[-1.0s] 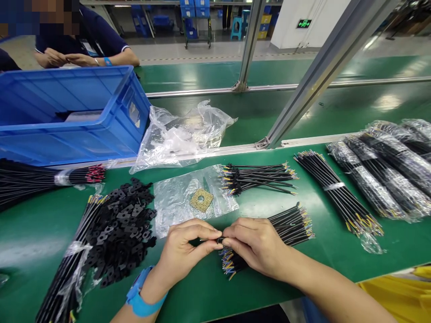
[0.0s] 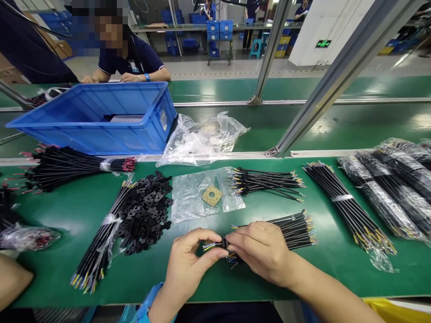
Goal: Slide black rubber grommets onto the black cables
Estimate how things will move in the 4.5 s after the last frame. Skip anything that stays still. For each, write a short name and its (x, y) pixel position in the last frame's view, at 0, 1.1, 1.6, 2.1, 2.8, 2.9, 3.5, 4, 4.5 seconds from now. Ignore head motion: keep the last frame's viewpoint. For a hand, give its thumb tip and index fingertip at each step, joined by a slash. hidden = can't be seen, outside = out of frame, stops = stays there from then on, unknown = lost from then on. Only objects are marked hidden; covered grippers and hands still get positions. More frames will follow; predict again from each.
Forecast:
black cable with coloured wire ends: (228, 243) (259, 179) hidden hidden hidden hidden hidden hidden hidden
black rubber grommet: (224, 243) (247, 179) hidden hidden hidden hidden hidden hidden hidden
black cable with coloured wire ends: hidden hidden hidden (247, 222) (265, 213) (266, 213) (227, 203) (221, 208) (219, 209)
black rubber grommet: hidden (164, 226) (181, 230) (180, 187) (188, 195) (190, 196) (197, 200) (199, 205) (199, 204)
left hand: (228, 249)/(220, 244) (153, 232)/(156, 227) (184, 235)/(180, 225) (183, 194)/(180, 184) (189, 198)/(186, 189) (192, 199)/(188, 190) (196, 202)/(196, 195) (197, 206)/(198, 198) (198, 206)/(200, 201)
right hand: (233, 245)/(227, 241) (255, 180)/(248, 178) (248, 224)/(248, 225) (249, 218)/(253, 226) (232, 205)/(227, 206) (233, 206)/(229, 208) (239, 207)/(225, 199) (236, 213)/(223, 204) (239, 219)/(221, 206)

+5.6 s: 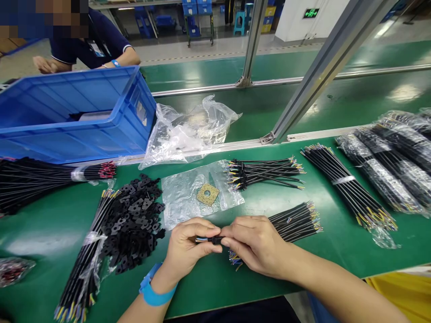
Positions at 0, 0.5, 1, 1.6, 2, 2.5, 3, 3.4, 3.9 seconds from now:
black cable with coloured wire ends: (222, 240) (222, 237) (289, 185) (269, 179) hidden hidden hidden hidden hidden
black rubber grommet: (216, 240) (217, 237) (248, 184) (247, 181) hidden hidden hidden hidden hidden
black cable with coloured wire ends: hidden hidden hidden hidden hidden (246, 228) (261, 207) (227, 201) (226, 251)
black rubber grommet: hidden hidden (158, 232) (171, 248) (173, 242) (196, 265) (194, 266) (184, 258) (200, 258)
left hand: (224, 247)/(219, 233) (225, 245)/(222, 230) (153, 239)/(152, 230) (171, 262)/(171, 252) (170, 254)/(173, 241) (194, 270)/(196, 262) (190, 271)/(192, 265) (182, 262)/(181, 253) (197, 263)/(196, 249)
right hand: (225, 239)/(220, 239) (222, 239)/(221, 239) (257, 187)/(252, 184) (255, 183)/(249, 179) (253, 234)/(250, 233) (248, 224)/(246, 227) (231, 203)/(226, 205) (236, 203)/(221, 198) (246, 249)/(229, 253)

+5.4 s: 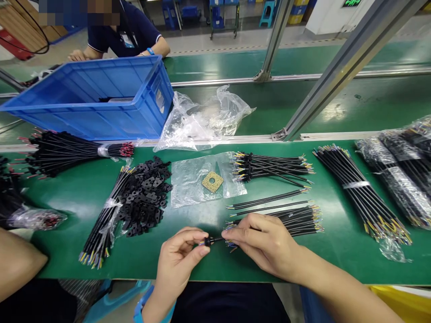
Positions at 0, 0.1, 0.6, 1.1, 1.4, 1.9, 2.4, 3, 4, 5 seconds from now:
black cable with coloured wire ends: (222, 239) (224, 240) (226, 245) (226, 247) (225, 245) (284, 193) (279, 187) stops
black rubber grommet: (208, 241) (211, 241) (218, 248) (222, 248) (221, 245) (245, 203) (246, 185) hidden hidden hidden
black cable with coloured wire ends: hidden hidden hidden hidden hidden hidden hidden (237, 190) (233, 190) (213, 224)
black rubber grommet: hidden hidden hidden hidden hidden hidden hidden hidden (168, 207) (184, 216)
left hand: (209, 245)/(205, 238) (212, 244)/(208, 238) (218, 248)/(218, 244) (225, 247)/(225, 245) (225, 246)/(224, 243) (194, 238)/(189, 218) (163, 223)/(162, 211) (164, 192)/(167, 184) (171, 208)/(172, 205) (184, 220)/(184, 205)
right hand: (236, 237)/(223, 234) (235, 237)/(226, 235) (230, 245)/(225, 242) (227, 248)/(224, 250) (224, 247)/(223, 249) (250, 201)/(247, 200) (248, 200)/(247, 199) (239, 191)/(228, 188) (240, 194)/(226, 185) (237, 236)/(215, 224)

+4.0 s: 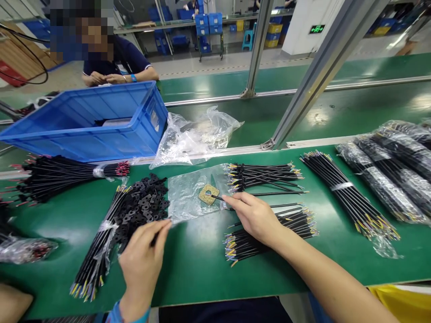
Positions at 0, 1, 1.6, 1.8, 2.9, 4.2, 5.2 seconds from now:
black cable with coloured wire ends: (229, 201) (211, 237) (213, 236) (211, 238) (217, 242) (227, 255) (268, 191)
black rubber grommet: (166, 224) (183, 231) (187, 231) (187, 231) (201, 239) (222, 255) (244, 192)
left hand: (169, 224)/(169, 222) (182, 236)/(181, 220) (187, 241)/(184, 223) (187, 239)/(183, 223) (203, 248)/(199, 232) (219, 257)/(217, 254) (151, 239)/(143, 231)
right hand: (236, 204)/(222, 196) (235, 247)/(213, 236) (244, 250)/(215, 235) (240, 253)/(214, 236) (234, 258)/(220, 243) (228, 260)/(226, 254) (250, 192)/(250, 193)

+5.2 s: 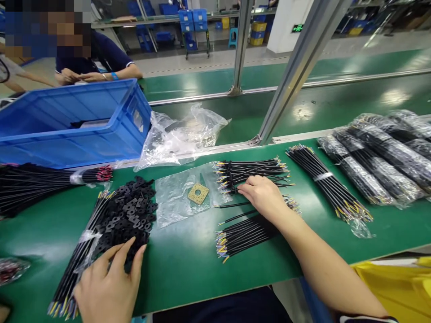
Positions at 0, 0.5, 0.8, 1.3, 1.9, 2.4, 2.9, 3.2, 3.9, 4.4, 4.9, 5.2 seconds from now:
black cable with coloured wire ends: (248, 203) (250, 201) (239, 203) (208, 204) (200, 206) (172, 258) (177, 259) (173, 262) (184, 263) (187, 249) (192, 251) (188, 253)
black rubber grommet: hidden (150, 245) (152, 246) (157, 250) (164, 257) (178, 249) (178, 247) (181, 247) (186, 253) (188, 253) (196, 256) (195, 252)
left hand: (137, 246)/(129, 237) (148, 249)/(146, 248) (153, 247)/(151, 241) (159, 265)/(162, 261) (166, 262)/(165, 246) (179, 255)/(178, 235) (179, 253)/(178, 235) (185, 251)/(181, 235) (192, 256)/(185, 240) (196, 256)/(190, 243) (204, 261)/(196, 246) (195, 256)/(192, 238)
right hand: (239, 189)/(239, 190) (230, 206)/(232, 209) (225, 203)/(221, 203) (219, 201)/(214, 205) (221, 200)/(210, 196) (219, 244)/(204, 244) (223, 251)/(205, 247) (225, 259)/(205, 251) (226, 243)/(210, 248) (227, 253)/(211, 248) (221, 246)/(210, 243) (222, 257)/(209, 248)

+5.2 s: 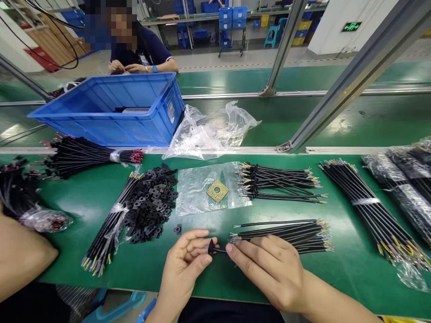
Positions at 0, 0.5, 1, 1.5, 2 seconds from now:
black cable with coloured wire ends: (226, 251) (227, 262) (229, 276) (225, 273) (227, 278)
black rubber grommet: (211, 248) (217, 268) (220, 280) (216, 272) (223, 278)
left hand: (211, 252)/(209, 234) (223, 269)/(218, 263) (227, 288)/(218, 279) (231, 283)/(216, 273) (236, 294)/(222, 279)
right hand: (243, 262)/(229, 248) (234, 262)/(228, 255) (234, 275)/(232, 280) (237, 276)/(228, 269) (231, 278)/(232, 281)

